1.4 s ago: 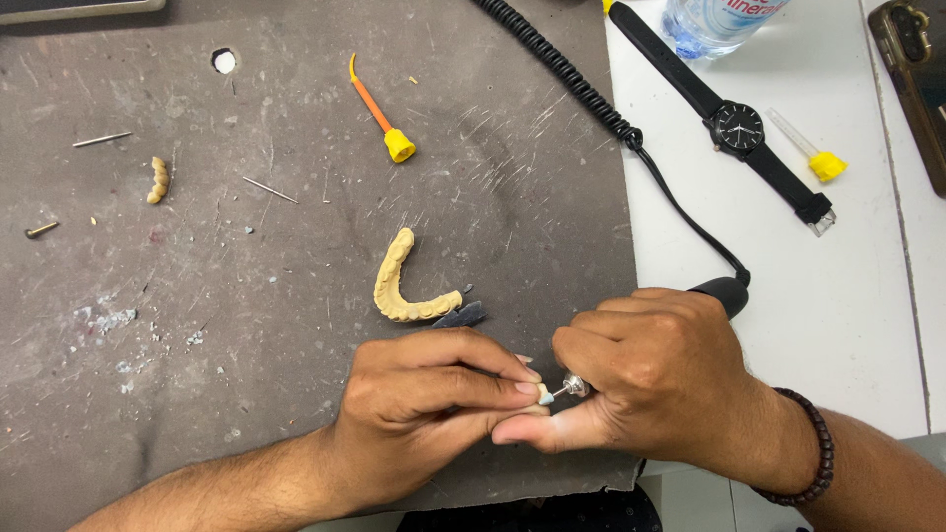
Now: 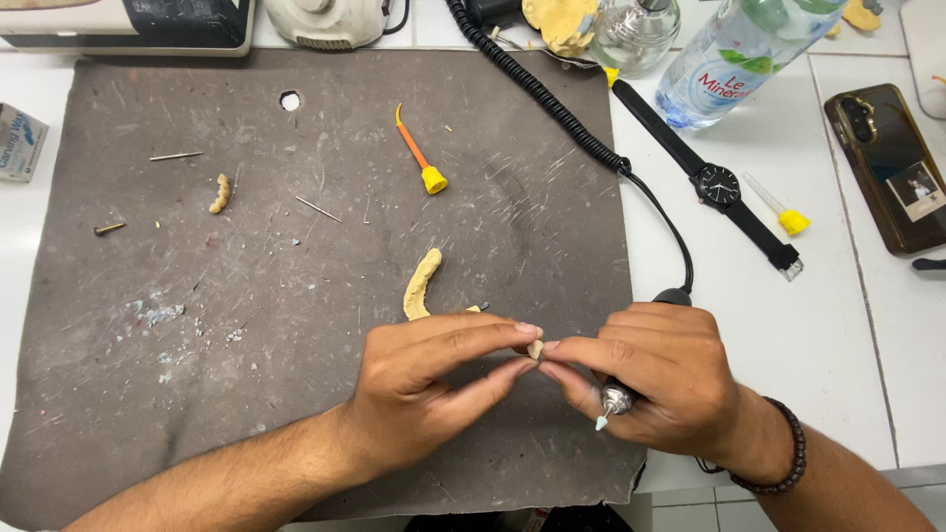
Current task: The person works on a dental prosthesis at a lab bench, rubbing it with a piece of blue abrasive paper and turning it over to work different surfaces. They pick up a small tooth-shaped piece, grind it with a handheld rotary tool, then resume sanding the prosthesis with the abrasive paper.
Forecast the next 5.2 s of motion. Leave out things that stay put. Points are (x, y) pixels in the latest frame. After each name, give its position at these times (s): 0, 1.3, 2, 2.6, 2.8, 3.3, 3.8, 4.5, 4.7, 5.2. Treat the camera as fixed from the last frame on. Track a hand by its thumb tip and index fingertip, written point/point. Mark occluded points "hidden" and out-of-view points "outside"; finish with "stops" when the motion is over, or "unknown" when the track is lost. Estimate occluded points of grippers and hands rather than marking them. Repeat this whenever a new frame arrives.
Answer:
black handheld rotary tool: (640, 359) (629, 300) (633, 292) (632, 296) (625, 314) (638, 350) (646, 351) (652, 352) (650, 353) (626, 330)
small tooth-shaped crown: (535, 349) (502, 297) (506, 308) (516, 319) (524, 330) (536, 374) (557, 405) (557, 404) (557, 403) (526, 336)
left hand: (522, 368)/(527, 327) (479, 298)/(505, 283) (487, 310)/(511, 297) (498, 335)/(507, 323) (504, 349)/(513, 337) (526, 390)/(523, 377) (539, 423)/(544, 402) (536, 422)/(542, 404) (536, 421)/(542, 404) (511, 351)/(512, 330)
right hand: (548, 371)/(555, 342) (573, 327)/(569, 294) (570, 315)/(564, 289) (569, 294)/(571, 263) (569, 310)/(572, 282) (550, 392)/(580, 362) (520, 449)/(605, 385) (523, 448)/(611, 389) (520, 448)/(608, 390) (553, 364)/(593, 333)

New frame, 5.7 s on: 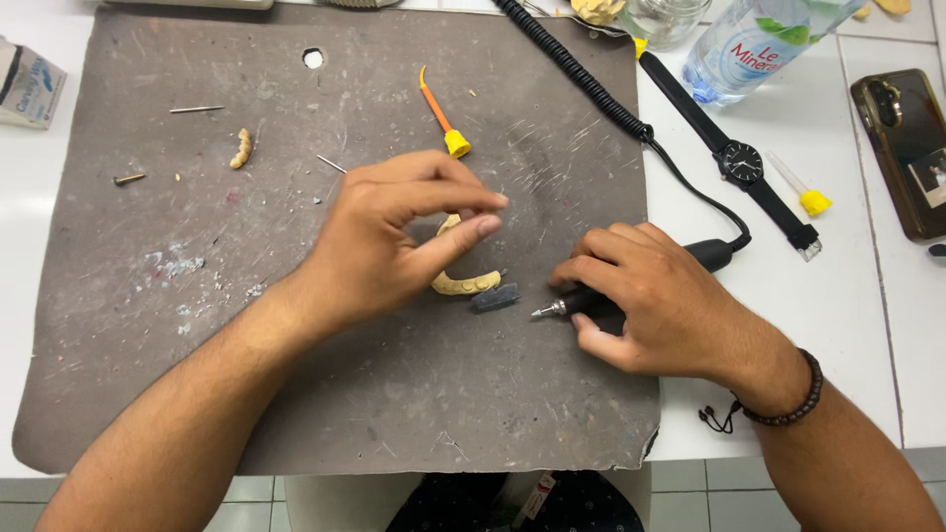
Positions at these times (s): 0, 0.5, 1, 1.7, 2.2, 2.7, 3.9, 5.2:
yellow horseshoe-shaped dental arch model: (446, 281) (446, 281) (453, 286) (449, 290) (447, 290) (449, 283) (434, 292) (463, 292)
left hand: (487, 232)/(497, 208) (483, 281)/(508, 247) (466, 289)/(469, 276) (452, 303)/(463, 292) (453, 304)/(459, 297) (465, 294)/(466, 284) (440, 320)/(446, 271) (464, 311)/(454, 284)
right hand: (578, 326)/(564, 285) (528, 291)/(526, 237) (507, 290)/(511, 268) (526, 277)/(529, 267) (524, 412)/(509, 400) unknown

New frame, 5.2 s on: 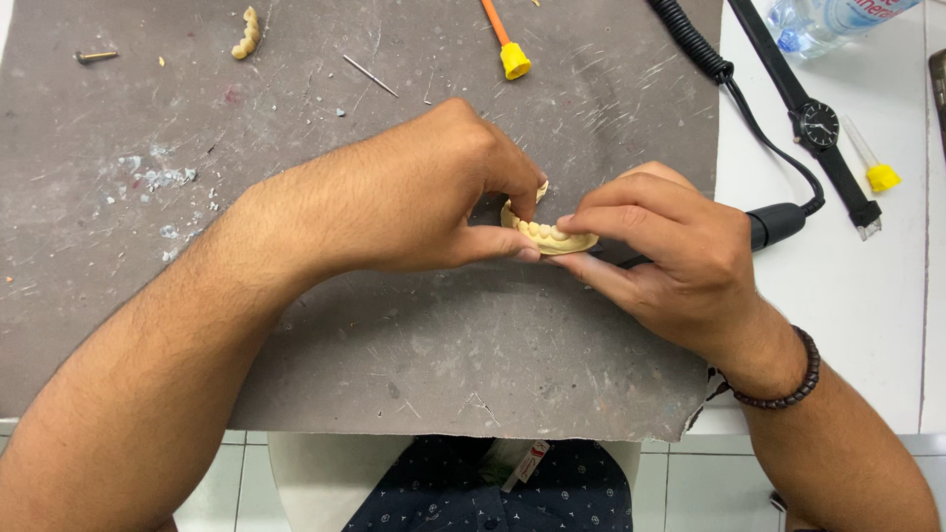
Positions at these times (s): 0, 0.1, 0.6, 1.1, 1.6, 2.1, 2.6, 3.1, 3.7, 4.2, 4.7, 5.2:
small tooth-shaped crown: (545, 232) (548, 231) (566, 213) hidden hidden hidden hidden hidden hidden hidden hidden hidden
yellow horseshoe-shaped dental arch model: (532, 235) (533, 234) (544, 221) (535, 223) (531, 241) (527, 209) stops
piece of dark blue abrasive paper: (568, 251) (568, 251) (568, 251) (568, 251) (568, 251) (599, 211) (631, 178) (635, 184) (616, 201) (617, 200) (614, 206) (612, 132)
left hand: (530, 258)/(519, 225) (532, 260)/(516, 227) (533, 248)/(531, 208) (528, 245)/(539, 219) (523, 271)/(529, 235) (581, 247)/(606, 163) (595, 179)/(624, 151) (595, 210)/(632, 184) (591, 202)/(627, 125) (598, 210)/(626, 145) (592, 206)/(623, 177) (584, 148)/(592, 131)
right hand: (553, 258)/(570, 223) (553, 257)/(569, 222) (564, 233)/(594, 191) (561, 239)/(577, 200) (584, 259)/(588, 236) (627, 217)/(641, 182) (684, 173)/(698, 140) (667, 197)/(676, 139) (650, 207)/(668, 164) (645, 208)/(656, 171) (646, 212)/(658, 170) (619, 222)/(625, 178)

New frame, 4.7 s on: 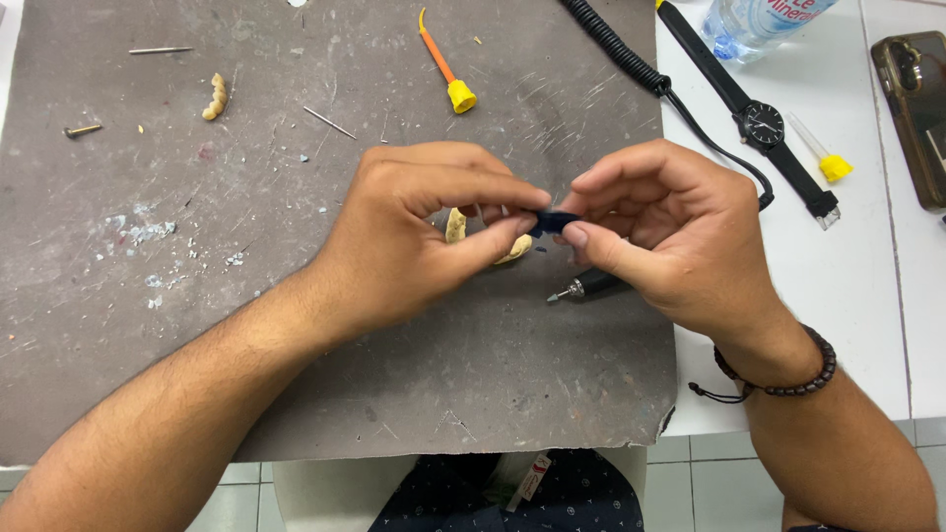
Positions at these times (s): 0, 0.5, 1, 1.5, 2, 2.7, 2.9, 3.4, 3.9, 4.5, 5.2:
yellow horseshoe-shaped dental arch model: (458, 235) (458, 235) (458, 235) (458, 235) (475, 248) (473, 250) (473, 250) (473, 250) (473, 250) (483, 249) (499, 242)
piece of dark blue abrasive paper: (554, 222) (538, 155) (551, 243) (547, 215) (538, 231) (545, 214) (558, 214) (551, 210) (541, 219) (534, 224) (532, 225)
left hand: (523, 225)/(545, 196) (505, 174)/(516, 157) (538, 251)/(565, 208) (495, 239)/(496, 185) (525, 257)/(540, 169) (509, 217)/(525, 187) (499, 203)/(518, 172) (474, 167)/(469, 149) (509, 209)/(530, 154) (509, 259)/(531, 180) (518, 248)/(525, 180)
right hand: (582, 225)/(586, 185) (554, 236)/(556, 196) (556, 261)/(559, 232) (574, 222)/(567, 209) (559, 240)/(556, 222) (561, 233)/(571, 191) (564, 228)/(576, 183) (561, 218)/(565, 198) (566, 222)/(561, 204) (552, 232)/(555, 206) (546, 233)/(550, 216)

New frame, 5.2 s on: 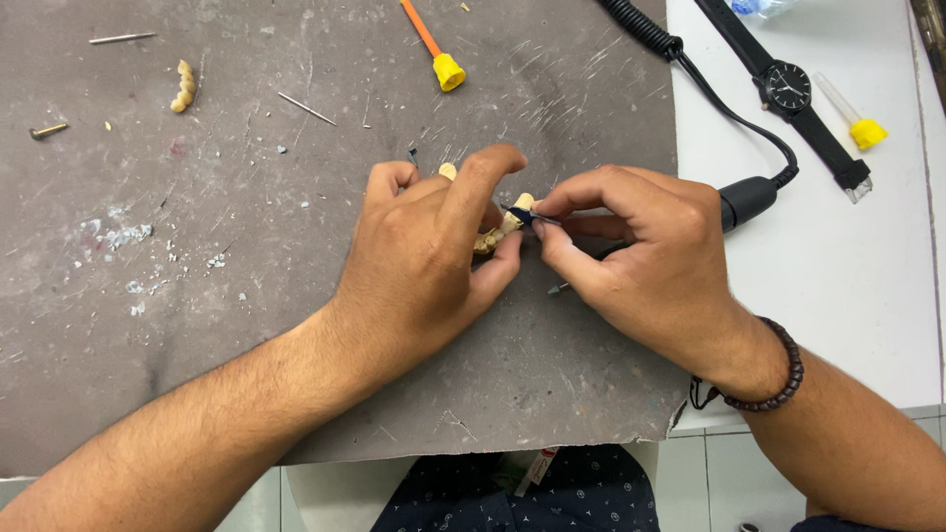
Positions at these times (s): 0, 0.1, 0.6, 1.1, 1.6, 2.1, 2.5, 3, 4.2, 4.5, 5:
small tooth-shaped crown: (508, 223) (507, 221) (490, 203) (472, 182) (506, 229) hidden hidden hidden hidden hidden hidden
yellow horseshoe-shaped dental arch model: (486, 241) (485, 242) (491, 240) (486, 248) (500, 231) (492, 235) (499, 227) (499, 229) (497, 226) (514, 217) (516, 213)
piece of dark blue abrasive paper: (526, 216) (526, 211) (522, 208) (520, 227) (516, 222) (526, 223) (524, 223) (519, 218) (523, 226) (529, 188) (537, 178)
left hand: (513, 240)/(515, 168) (511, 240)/(514, 168) (515, 235)/(512, 193) (476, 191)/(445, 183) (504, 246)/(480, 254) (505, 241)/(499, 233) (504, 243)/(499, 237) (507, 248)/(504, 236) (488, 257)/(505, 230) (507, 240)/(519, 198) (510, 231)/(519, 192)
right hand: (542, 224)/(545, 206) (542, 223)/(546, 203) (539, 217)/(539, 196) (532, 240)/(544, 223) (527, 237)/(536, 211) (530, 236)/(540, 211) (528, 235)/(540, 215) (529, 236)/(540, 206) (532, 220)/(525, 194) (569, 199)/(557, 179) (572, 199)/(561, 177)

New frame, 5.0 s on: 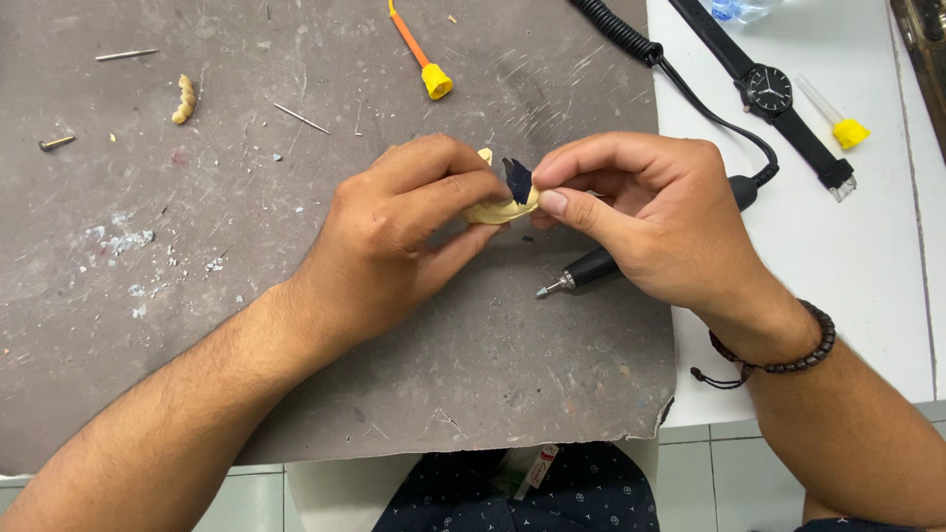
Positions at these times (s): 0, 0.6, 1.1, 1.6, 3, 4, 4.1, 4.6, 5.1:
piece of dark blue abrasive paper: (517, 179) (523, 176) (520, 187) (519, 205) (527, 180) (528, 182) (523, 187) (506, 198) (503, 196)
left hand: (493, 231)/(498, 192) (499, 231)/(505, 194) (497, 226)/(502, 206) (489, 240)/(496, 225) (502, 236)/(505, 202) (499, 236)/(501, 204) stops
right hand: (551, 199)/(542, 179) (554, 201)/(544, 176) (564, 200)/(559, 165) (530, 216)/(541, 207) (542, 223)/(524, 182) (538, 219)/(525, 176) (538, 217)/(524, 178) (530, 219)/(516, 183) (529, 219)/(522, 181)

